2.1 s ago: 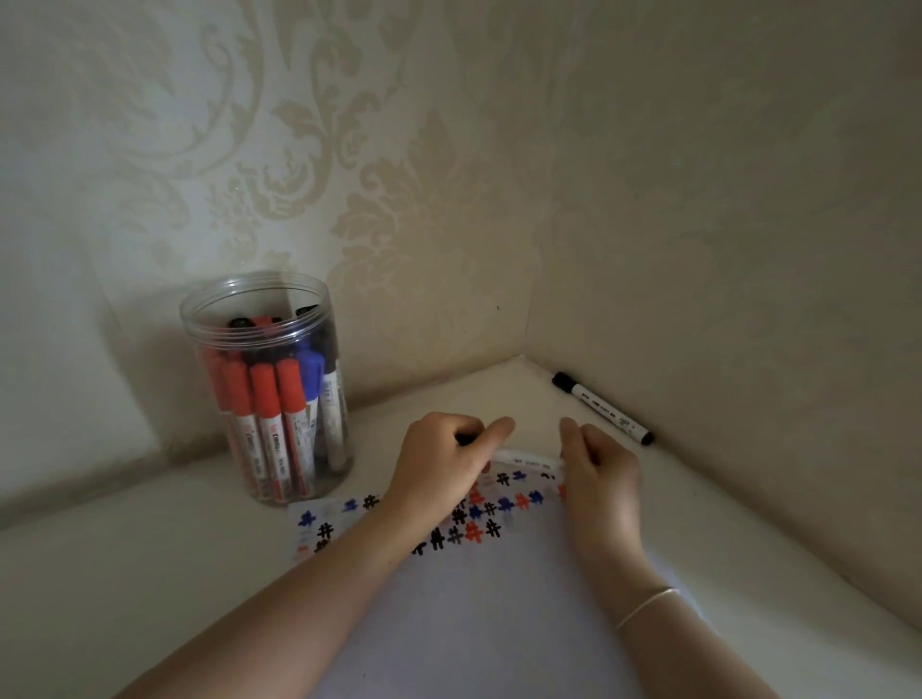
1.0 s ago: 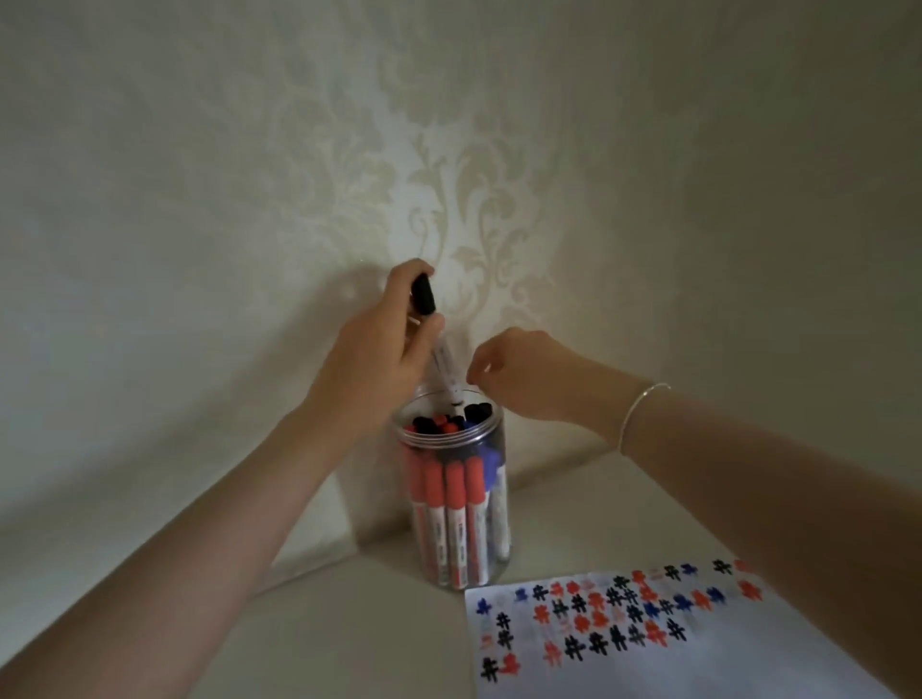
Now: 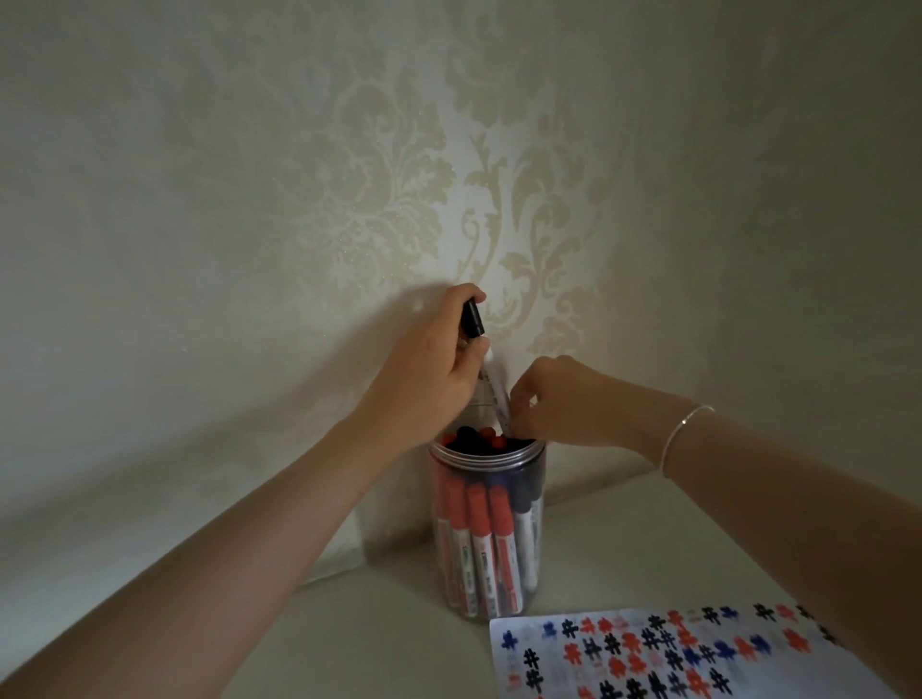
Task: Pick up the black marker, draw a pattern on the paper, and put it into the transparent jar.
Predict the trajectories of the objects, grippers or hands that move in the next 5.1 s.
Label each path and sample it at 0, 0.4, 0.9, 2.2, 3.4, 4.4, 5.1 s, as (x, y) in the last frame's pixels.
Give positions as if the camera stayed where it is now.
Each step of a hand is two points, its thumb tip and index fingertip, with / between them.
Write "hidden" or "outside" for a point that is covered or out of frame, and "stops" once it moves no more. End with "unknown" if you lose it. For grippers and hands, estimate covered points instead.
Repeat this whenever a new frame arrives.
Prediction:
black whiteboard marker: (490, 369) (480, 364) (497, 415) hidden hidden hidden hidden
black whiteboard marker: hidden hidden hidden (703, 510) (823, 543) (819, 582) (808, 578)
left hand: (486, 336)/(491, 296) (480, 335)/(489, 290) (514, 395)/(520, 353) (690, 504)/(676, 482) (674, 586)/(673, 531) outside/(733, 600) outside/(730, 598)
right hand: (511, 420)/(514, 427) (514, 421)/(524, 432) (512, 409)/(512, 419) (678, 498)/(672, 499) (780, 524)/(797, 547) (764, 604)/(789, 622) (763, 609)/(801, 627)

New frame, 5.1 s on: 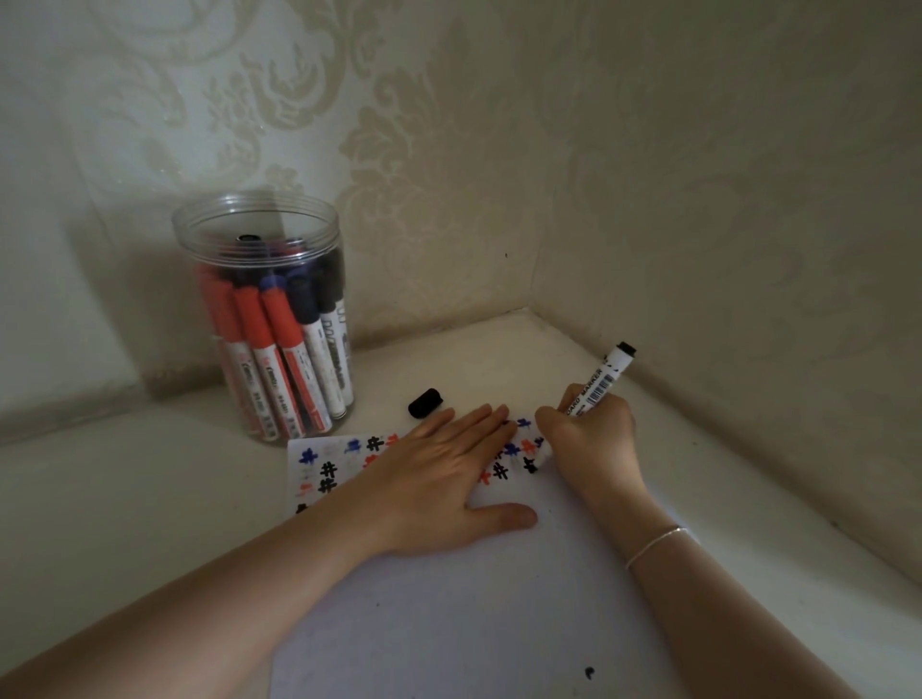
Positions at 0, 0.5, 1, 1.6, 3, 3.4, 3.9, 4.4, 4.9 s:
black whiteboard marker: (594, 392) (613, 395) (583, 389) (571, 403) (578, 402) (552, 406) (515, 406) (495, 399) outside
black marker cap: (424, 404) (424, 404) (455, 390) (473, 410) (473, 405) (475, 414) (450, 414) (428, 395) outside
left hand: (535, 511)/(524, 408) (533, 468)/(526, 391) (462, 404)/(466, 378) (482, 425)/(490, 403) (478, 422)/(467, 408) (485, 428)/(494, 411) (498, 415)/(489, 429) (482, 393)/(462, 395) outside
right hand: (550, 416)/(573, 423) (548, 394)/(571, 413) (571, 368)/(567, 384) (564, 388)/(572, 412) (568, 384)/(578, 410) (528, 388)/(535, 409) (553, 365)/(577, 416) (523, 368)/(544, 422) outside

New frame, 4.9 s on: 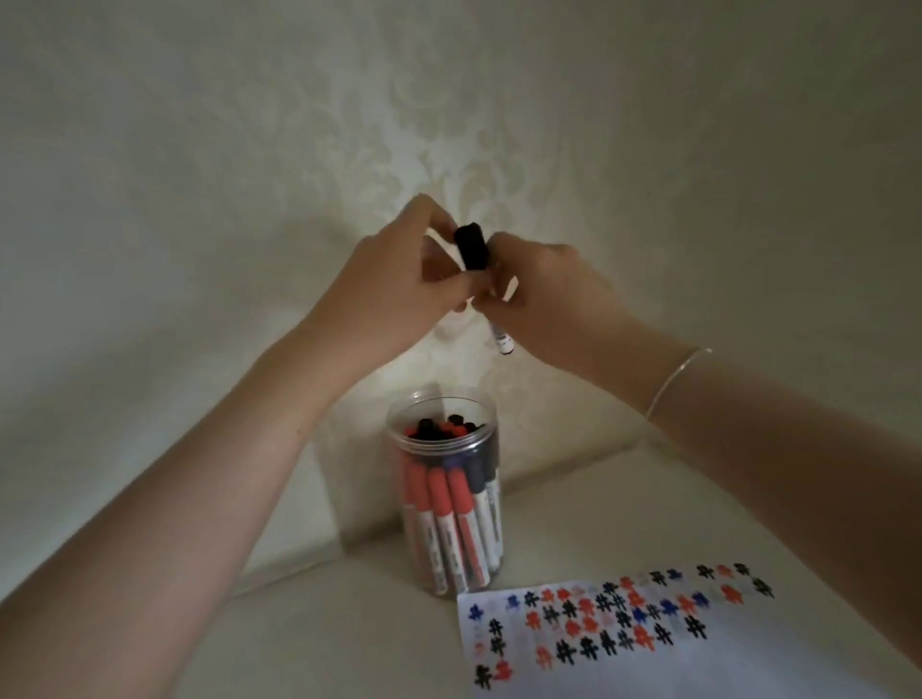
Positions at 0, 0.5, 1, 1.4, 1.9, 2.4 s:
black whiteboard marker: (487, 291) (488, 371) (474, 416) (473, 417) (458, 442) hidden
black marker cap: (471, 246) (504, 331) (522, 394) (492, 389) (464, 428) hidden
transparent jar of markers: (448, 493) (463, 509) (463, 514) (476, 519) (470, 511) (460, 510)
left hand: (493, 271)/(459, 249) (482, 487)/(464, 406) (484, 524)/(432, 474) (492, 524)/(443, 472) (490, 499)/(454, 456) (477, 485)/(440, 463)
right hand: (480, 288)/(486, 275) (476, 382)/(495, 330) (479, 418)/(499, 383) (470, 423)/(482, 401) (448, 401)/(443, 431) (430, 422)/(443, 432)

